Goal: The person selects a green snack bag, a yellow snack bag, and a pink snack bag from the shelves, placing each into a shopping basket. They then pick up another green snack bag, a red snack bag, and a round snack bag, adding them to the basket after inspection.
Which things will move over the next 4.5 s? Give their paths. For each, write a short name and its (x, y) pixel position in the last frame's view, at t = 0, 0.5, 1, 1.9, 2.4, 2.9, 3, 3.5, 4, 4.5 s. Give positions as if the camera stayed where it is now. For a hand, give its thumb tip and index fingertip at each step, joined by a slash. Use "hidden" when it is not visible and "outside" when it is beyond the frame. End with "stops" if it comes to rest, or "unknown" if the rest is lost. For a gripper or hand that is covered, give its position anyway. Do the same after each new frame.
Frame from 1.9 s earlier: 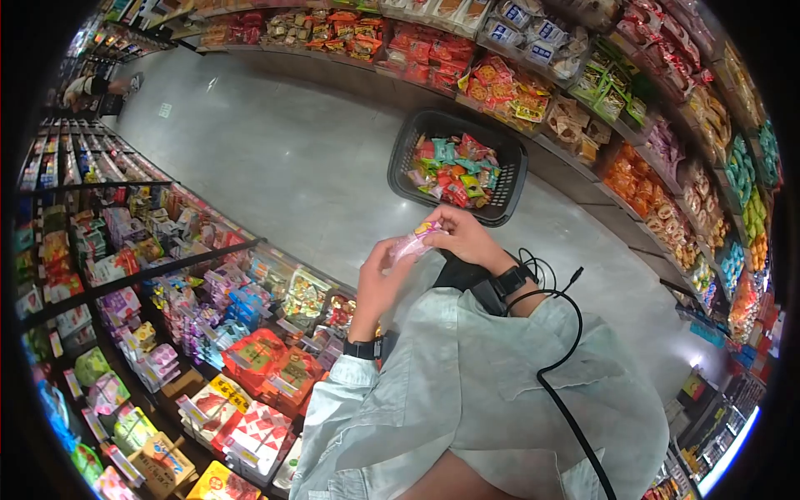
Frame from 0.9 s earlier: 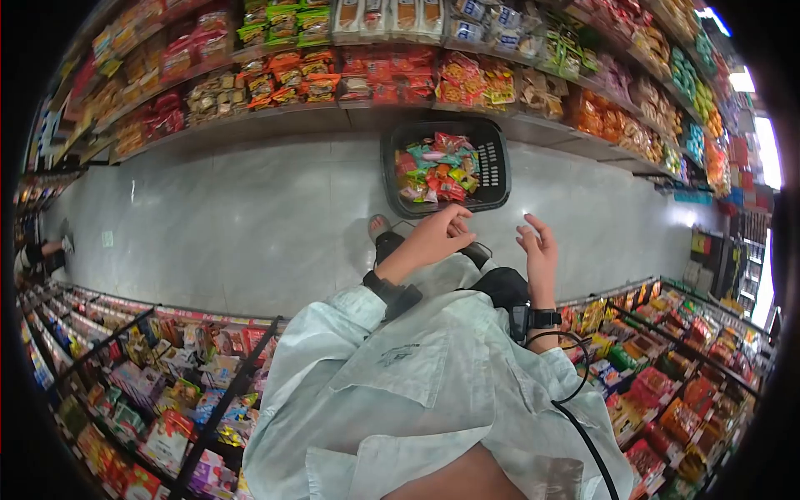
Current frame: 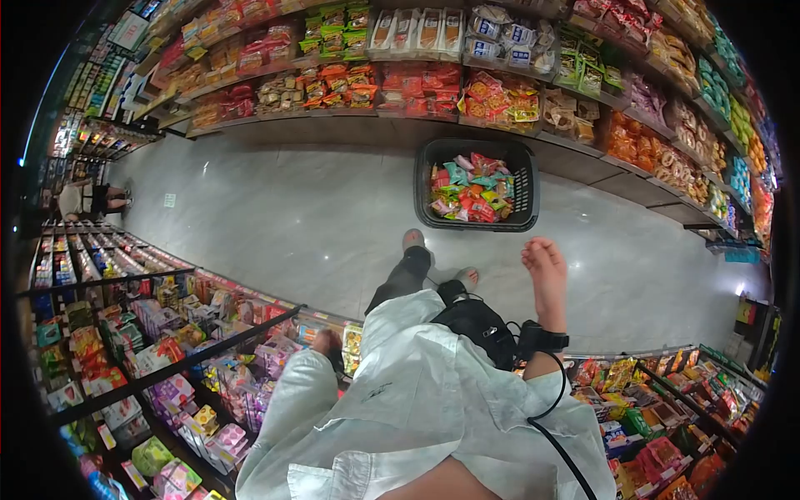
green snack bag: hidden hidden hidden hidden hidden (355, 41) (355, 41) (364, 40) (368, 46) (331, 40)
left hand: (329, 324)/(332, 331) (338, 295)/(340, 295) (312, 315)/(314, 318) (276, 286)/(277, 287) (252, 234)/(255, 236) (229, 196)/(231, 198) (234, 195)/(236, 197) (235, 169)/(241, 174) (238, 140)/(242, 143) (241, 98)/(245, 99)
right hand: (537, 244)/(532, 240) (548, 270)/(548, 265) (558, 264)/(555, 266) (322, 122)/(327, 127) (392, 153)/(391, 157) (356, 150)/(354, 155) (352, 119)/(352, 123) (335, 31)/(345, 23) (336, 32)/(341, 32) (265, 16)/(268, 13)

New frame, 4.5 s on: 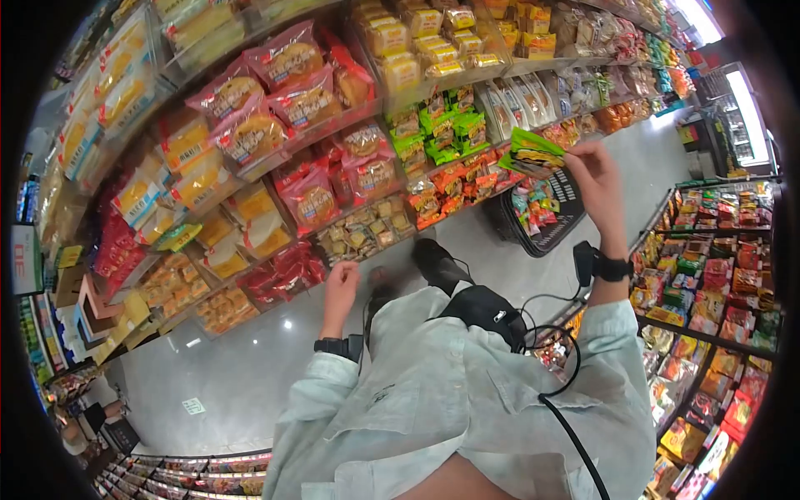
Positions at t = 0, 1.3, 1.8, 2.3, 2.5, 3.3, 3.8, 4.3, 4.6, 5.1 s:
green snack bag: (534, 154) (586, 351) (620, 312) (636, 262) (634, 244) (549, 206) stops
left hand: (354, 269)/(357, 266) (587, 369)/(586, 356) (618, 318)/(613, 316) (635, 265)/(625, 270) (631, 247)/(621, 253) (645, 243)/(644, 239) (642, 265)/(641, 263) (634, 301)/(633, 298) (610, 344)/(608, 337) (589, 371)/(587, 364)
right hand: (569, 157)/(570, 153) (594, 366)/(594, 355) (628, 323)/(625, 317) (645, 266)/(641, 264) (648, 248)/(644, 244) (659, 241)/(653, 231) (644, 263)/(640, 249) (639, 305)/(635, 289) (625, 361)/(613, 348) (593, 395)/(583, 380)

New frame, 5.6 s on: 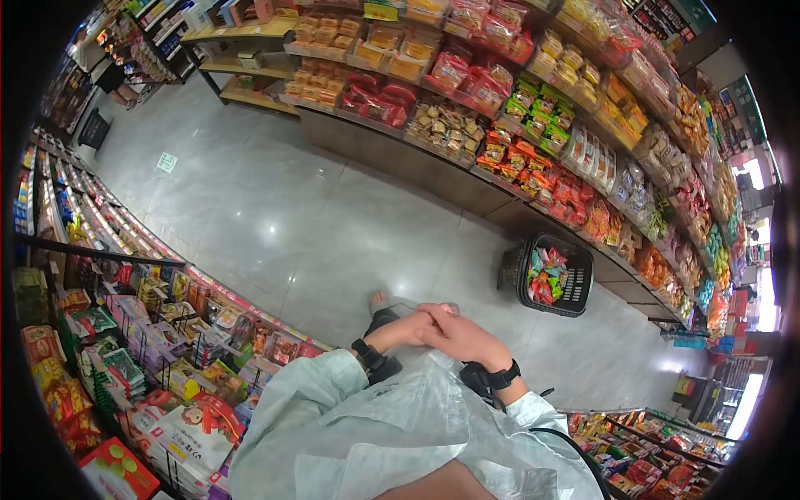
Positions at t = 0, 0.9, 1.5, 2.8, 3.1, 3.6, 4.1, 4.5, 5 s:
small yellow wrapped cake: hidden hidden hidden hidden hidden (336, 19) (254, 26) (249, 53) (274, 99)
left hand: (447, 338)/(454, 326) (428, 231)/(424, 224) (410, 185)/(404, 190) (248, 117)/(250, 120) (249, 93)/(249, 97) (237, 63)/(238, 67) (237, 41)/(243, 45) (247, 59)/(253, 60) (268, 98)/(279, 99)
right hand: (422, 335)/(422, 309) (423, 216)/(404, 202) (402, 167)/(391, 161) (309, 32)/(319, 18) (320, 30)/(331, 14) (326, 24)/(332, 14) (251, 29)/(260, 21) (239, 50)/(251, 39) (262, 95)/(281, 94)

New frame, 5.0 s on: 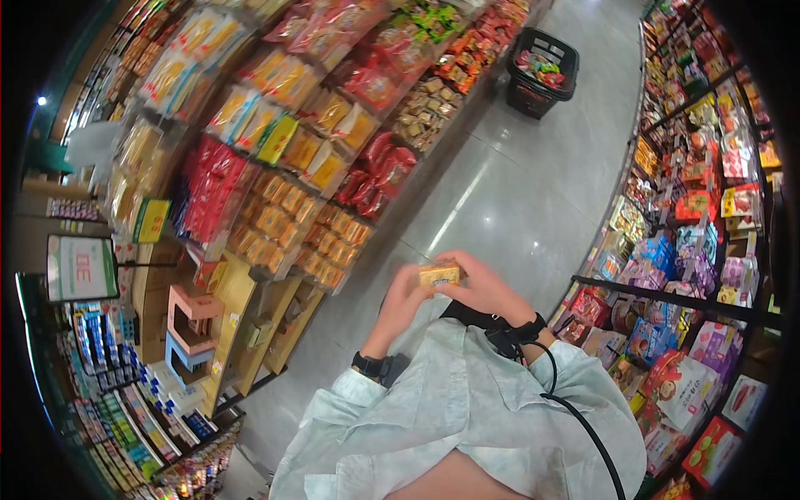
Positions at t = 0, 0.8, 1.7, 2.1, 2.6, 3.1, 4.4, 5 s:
small yellow wrapped cake: (439, 275) (565, 156) (631, 120) (640, 107) (627, 54) hidden hidden hidden
left hand: (427, 285)/(427, 272) (561, 150)/(545, 158) (624, 104)/(620, 120) (633, 95)/(627, 108) (619, 47)/(616, 57) (611, 40)/(609, 45) (614, 32)/(611, 36) (564, 23)/(567, 26)
right hand: (440, 288)/(438, 262) (565, 153)/(566, 153) (634, 110)/(629, 116) (643, 99)/(641, 104) (637, 56)/(636, 54) (626, 34)/(621, 31) (629, 17)/(622, 15) (611, 10)/(605, 9)

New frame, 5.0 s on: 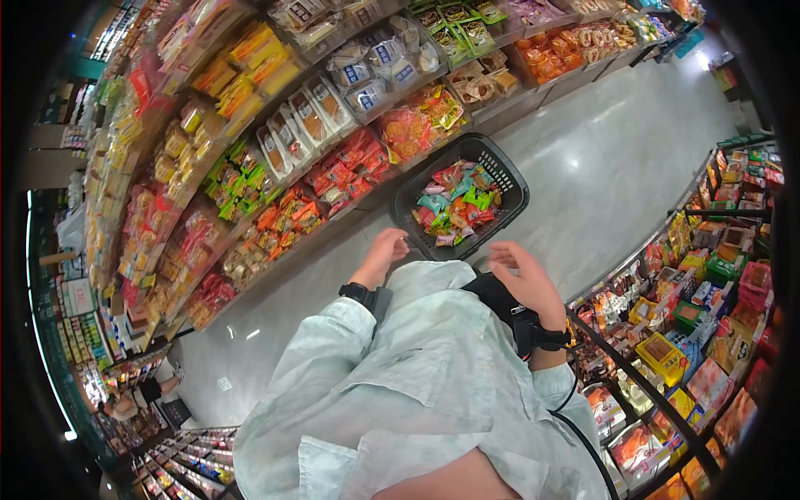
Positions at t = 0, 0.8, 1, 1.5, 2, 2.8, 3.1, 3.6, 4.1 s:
red snack bag: hidden (378, 172) (374, 169) (397, 242) (404, 354) (311, 378) (303, 380) (327, 356) (385, 322)
left hand: (400, 232)/(405, 236) (382, 168)/(383, 176) (376, 165)/(375, 172) (383, 248)/(381, 250) (389, 346)/(385, 342) (308, 381)/(308, 367) (306, 388)/(312, 374) (328, 365)/(332, 348) (377, 338)/(381, 312)
right hand: (492, 267)/(493, 249) (447, 278)/(455, 268) (444, 275)/(451, 264) (438, 291)/(452, 263) (397, 361)/(401, 337) (311, 377)/(312, 369) (301, 384)/(301, 376) (327, 368)/(330, 355) (386, 335)/(391, 322)

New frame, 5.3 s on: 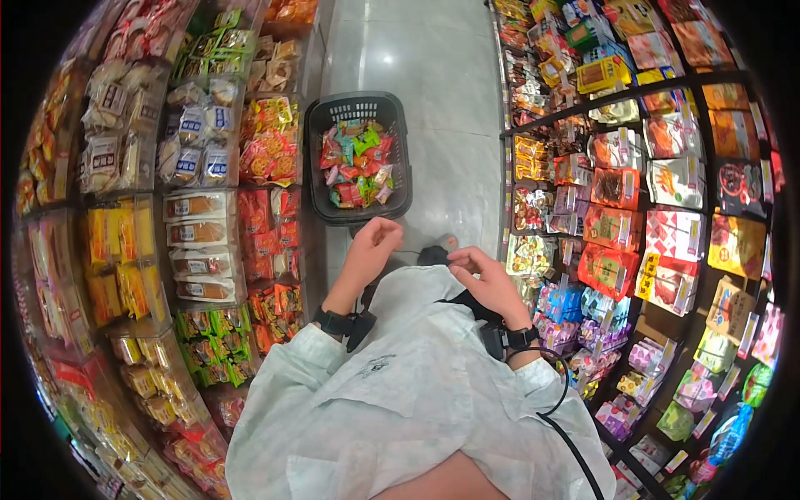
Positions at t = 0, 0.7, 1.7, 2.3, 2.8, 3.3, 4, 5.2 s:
left hand: (399, 233)/(399, 231) (561, 277)/(554, 270) (571, 144)/(565, 137) (543, 55)/(535, 52) outside outside outside (234, 4)/(222, 11)
right hand: (455, 271)/(453, 258) (557, 283)/(555, 279) (564, 155)/(564, 151) (540, 62)/(540, 59) (530, 6)/(528, 4) outside outside outside

